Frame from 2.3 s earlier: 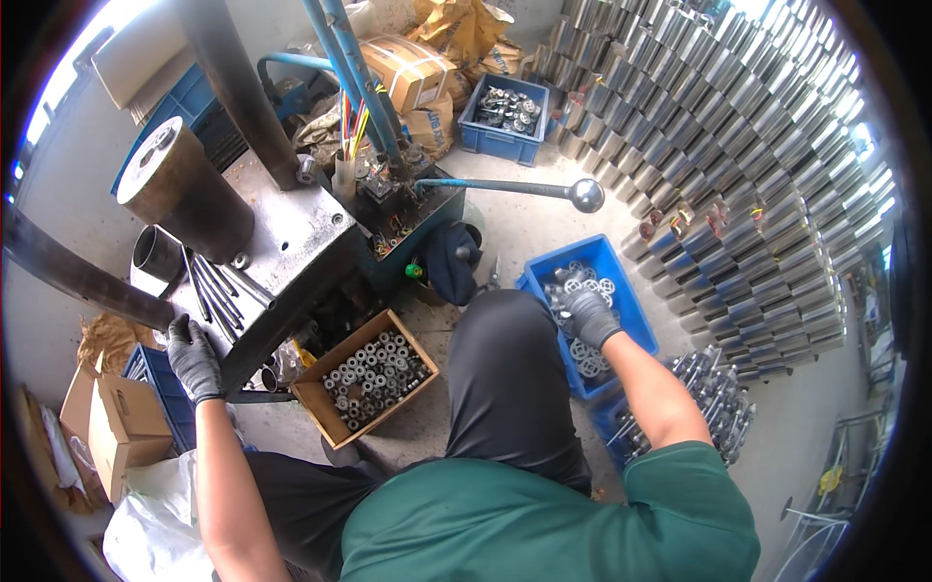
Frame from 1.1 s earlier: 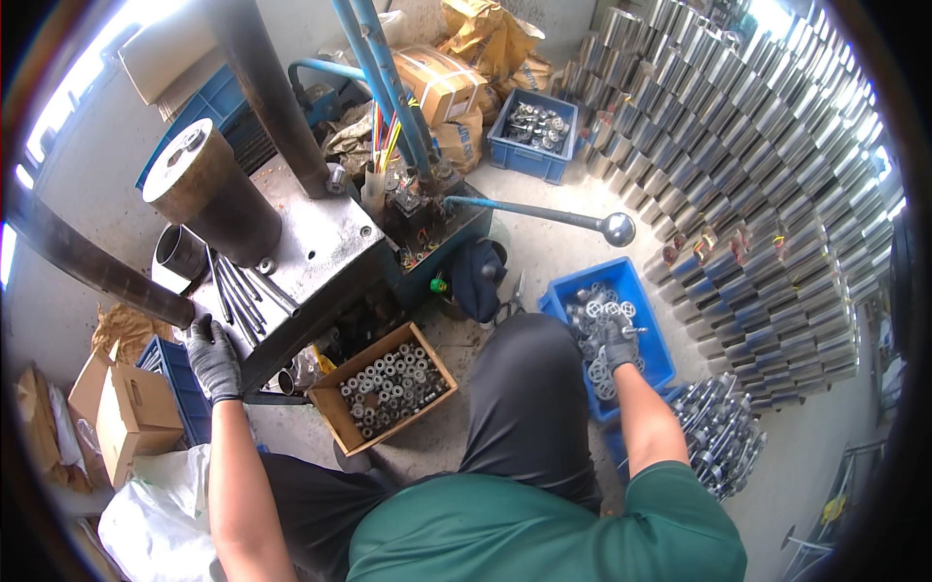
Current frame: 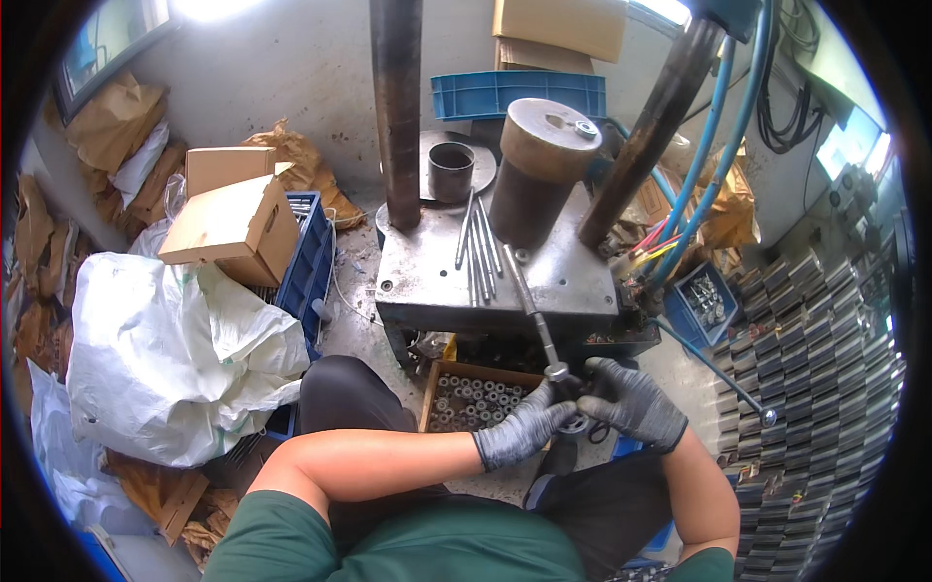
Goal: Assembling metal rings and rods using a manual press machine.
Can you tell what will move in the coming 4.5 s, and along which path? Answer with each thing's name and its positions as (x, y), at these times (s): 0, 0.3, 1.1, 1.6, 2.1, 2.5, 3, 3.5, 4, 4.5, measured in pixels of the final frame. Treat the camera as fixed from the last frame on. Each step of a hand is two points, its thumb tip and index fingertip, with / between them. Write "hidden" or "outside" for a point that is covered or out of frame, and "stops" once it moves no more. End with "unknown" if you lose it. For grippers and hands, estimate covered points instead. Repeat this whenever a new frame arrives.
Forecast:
steel rotor shaft with rings: (559, 378) (555, 394) (538, 366) (522, 354) (537, 362) (555, 383) (566, 381) (570, 390) (566, 374) (539, 255)
steel sleeve tube: (520, 281) (527, 279) (516, 273) (509, 274) (565, 289) (598, 321) (613, 314) (629, 322) (617, 327) (462, 180)
left hand: (576, 412)/(582, 385) (563, 404)/(565, 392) (544, 346)/(547, 345) (525, 321)/(531, 329) (547, 356)/(544, 357) (572, 379)/(569, 385) (571, 406)/(576, 381) (560, 431)/(575, 383) (562, 402)/(570, 379) (549, 261)/(550, 244)
right hand: (585, 403)/(593, 362) (642, 356)/(640, 323) (575, 394)/(573, 392) (579, 401)/(575, 390) (582, 358)/(583, 330) (576, 352)/(578, 332) (591, 331)/(592, 333) (606, 337)/(609, 336) (582, 351)/(590, 344) (620, 352)/(615, 325)

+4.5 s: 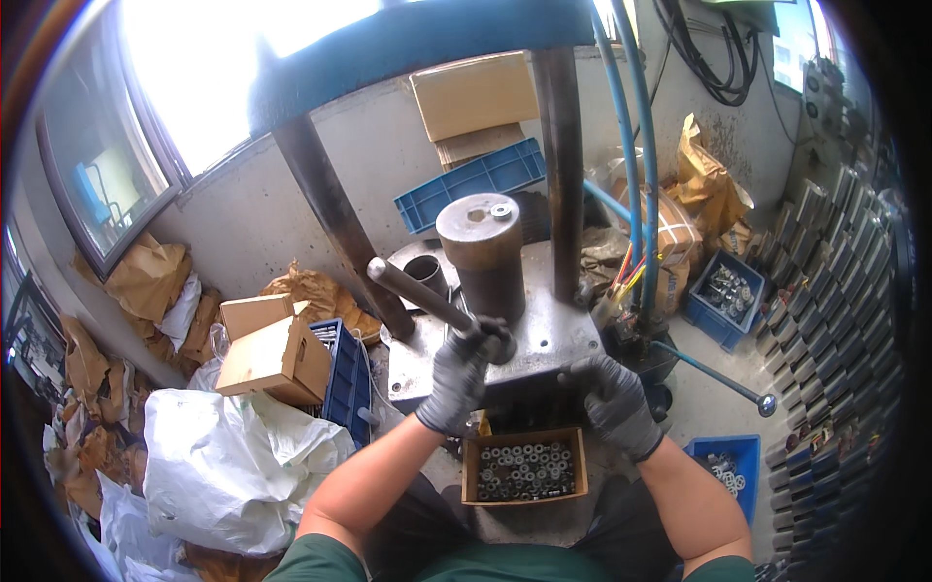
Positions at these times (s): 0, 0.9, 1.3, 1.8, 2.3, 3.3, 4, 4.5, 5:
steel rotor shaft with rings: (485, 336) (468, 190) (478, 190) (482, 186) (482, 186) (482, 188) (480, 191) (482, 195) (483, 198)
steel sleeve tube: (418, 294) (450, 121) (464, 122) (466, 121) (466, 123) (465, 129) (463, 128) (466, 132) (466, 135)
blue press lever with ball knob: (715, 372) (715, 372) (697, 367) (702, 394) (699, 394) (697, 388) (699, 367) (698, 387) (698, 389)
left hand: (495, 338)/(492, 324) (480, 190)/(475, 188) (490, 188)/(482, 182) (489, 180)/(483, 178) unknown
right hand: (591, 392)/(572, 372) (567, 449)/(559, 435) (709, 411)/(711, 387) (708, 468)/(718, 457) (712, 462)/(723, 454) (721, 447)/(718, 436) (743, 402)/(734, 379) (716, 453)/(718, 438) (721, 454)/(718, 440)

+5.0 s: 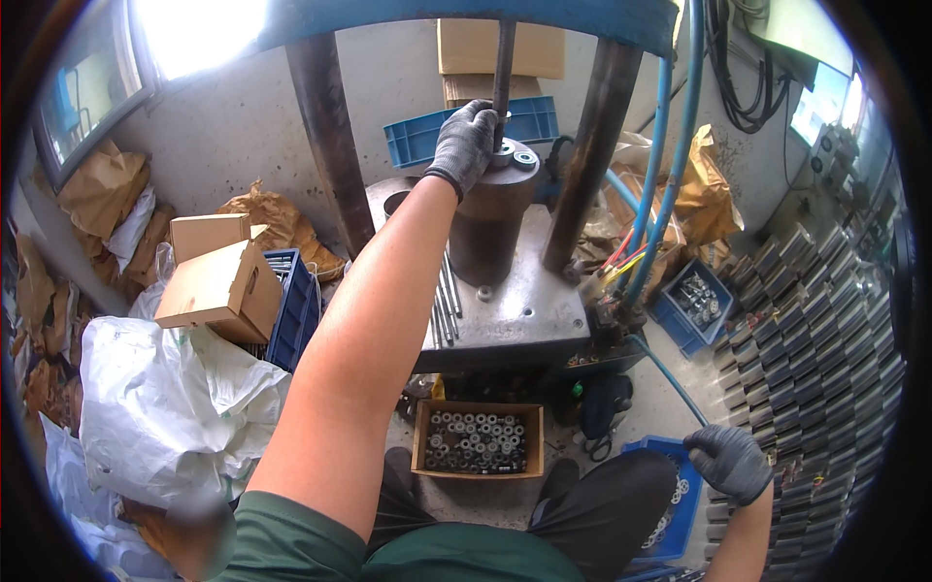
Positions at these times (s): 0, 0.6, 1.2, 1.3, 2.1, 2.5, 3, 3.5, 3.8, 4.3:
small metal ring: (484, 292) (484, 292) (484, 292) (484, 292) (484, 292) (492, 305) (502, 319) (512, 357) (510, 363) (530, 335)
blue press lever with ball knob: (676, 390) (679, 391) (705, 327) (707, 322) (702, 303) (706, 326) (708, 381) stops
left hand: (494, 114)/(503, 114) (487, 112)/(502, 117) (487, 113)/(496, 115) (491, 113)/(500, 116) (505, 186)/(500, 155) (507, 329)/(501, 293) (494, 343)/(511, 323) (518, 357)/(514, 328) (510, 361)/(503, 317) (468, 140)/(453, 120)
right hand: (693, 459)/(692, 446) (696, 459)/(691, 445) (753, 265)/(752, 256) (752, 243)/(751, 236) (734, 224)/(743, 186) (746, 256)/(756, 237) (649, 410)/(654, 389) (517, 383)/(520, 351) (509, 377)/(512, 349) (523, 343)/(526, 330)

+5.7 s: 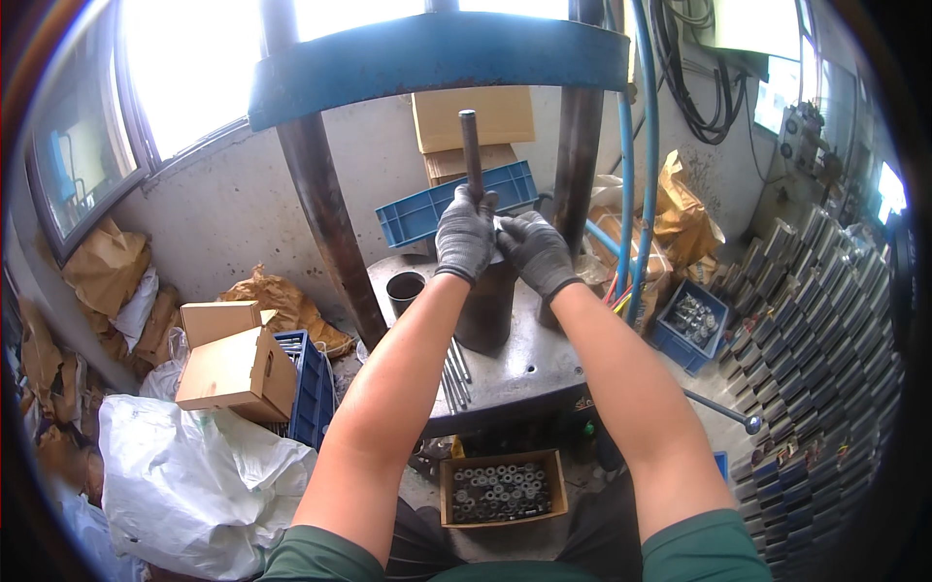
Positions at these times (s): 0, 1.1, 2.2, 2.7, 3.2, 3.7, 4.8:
steel rotor shaft with rings: (479, 221) (503, 211) stops
steel sleeve tube: (472, 156) (485, 132) stops
blue press lever with ball knob: (711, 404) hidden (692, 331) (684, 390) (681, 399) (680, 413) (695, 372)
left hand: (489, 193)/(476, 195) (508, 167)/(498, 175) (510, 161)/(497, 171) (506, 162)/(496, 167) (504, 163)/(491, 170) (509, 162)/(498, 170) (505, 163)/(491, 174)
right hand: (499, 234)/(497, 219) (551, 280)/(545, 271) (703, 249)/(717, 203) (712, 422)/(710, 400) (701, 445)/(697, 427) (693, 482)/(698, 473) (735, 332)/(736, 315)

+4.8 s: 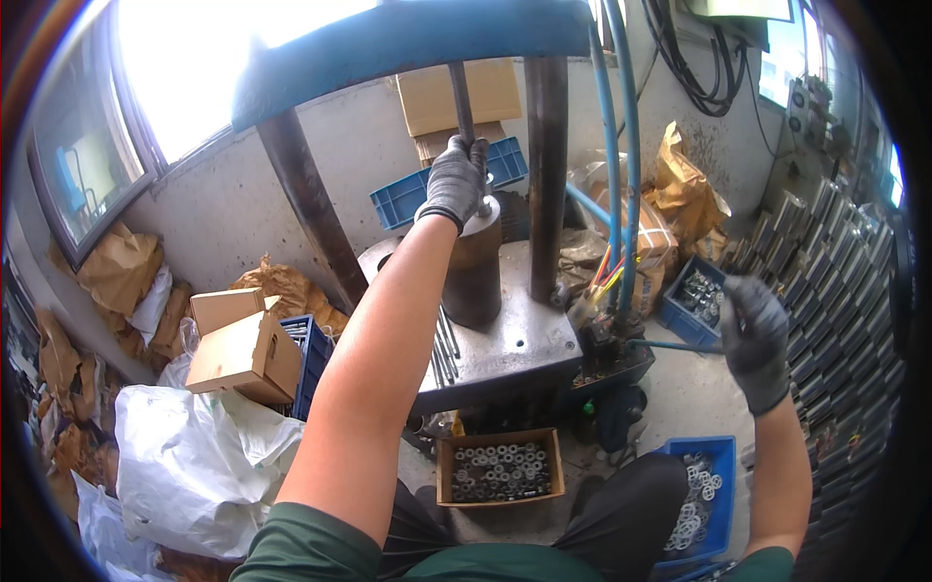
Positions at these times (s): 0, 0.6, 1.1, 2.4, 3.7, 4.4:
steel rotor shaft with rings: (481, 191) (478, 194) (481, 192) (478, 195) (510, 420) (498, 461)
steel sleeve tube: (463, 106) (465, 106) (469, 109) (466, 111) (482, 357) (477, 349)
small metal ring: (485, 211) hidden hidden hidden (517, 443) hidden
blue press lever with ball knob: (684, 346) (671, 371) (674, 382) (682, 340) (701, 375) (701, 375)
left hand: (485, 140)/(474, 152) (480, 143)/(472, 153) (487, 143)/(477, 154) (483, 148)/(474, 155) (505, 380)/(511, 393) (516, 449)/(524, 461)
right hand: (730, 305)/(729, 285) (707, 414)/(700, 398) (698, 441)/(696, 429) (727, 281)/(727, 271) (694, 377)/(685, 365) (530, 463)/(511, 459)

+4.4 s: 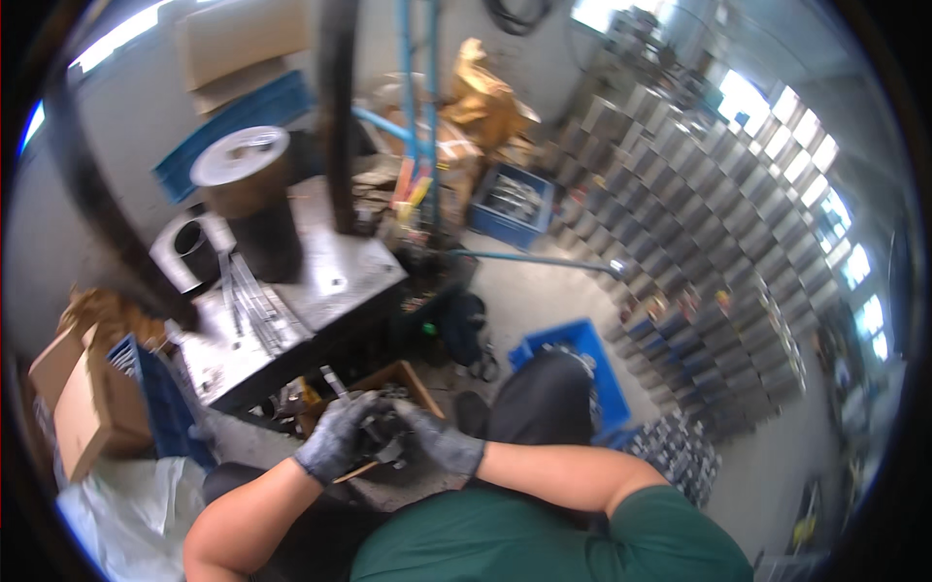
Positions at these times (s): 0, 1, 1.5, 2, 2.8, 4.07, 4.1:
steel rotor shaft with rings: (364, 415) (629, 399) (611, 472) (681, 418) (658, 417) (654, 393) (649, 391)
left hand: (375, 396)/(390, 405) (377, 399)/(387, 379) (394, 411)/(379, 400) (374, 403)/(368, 399) (365, 429)/(358, 417) (374, 432)/(367, 425) (372, 432)/(364, 425)
right hand: (396, 404)/(375, 407) (633, 401)/(619, 399) (614, 467)/(607, 473) (669, 426)/(669, 411) (656, 424)/(653, 418) (654, 396)/(656, 386) (649, 397)/(653, 389)

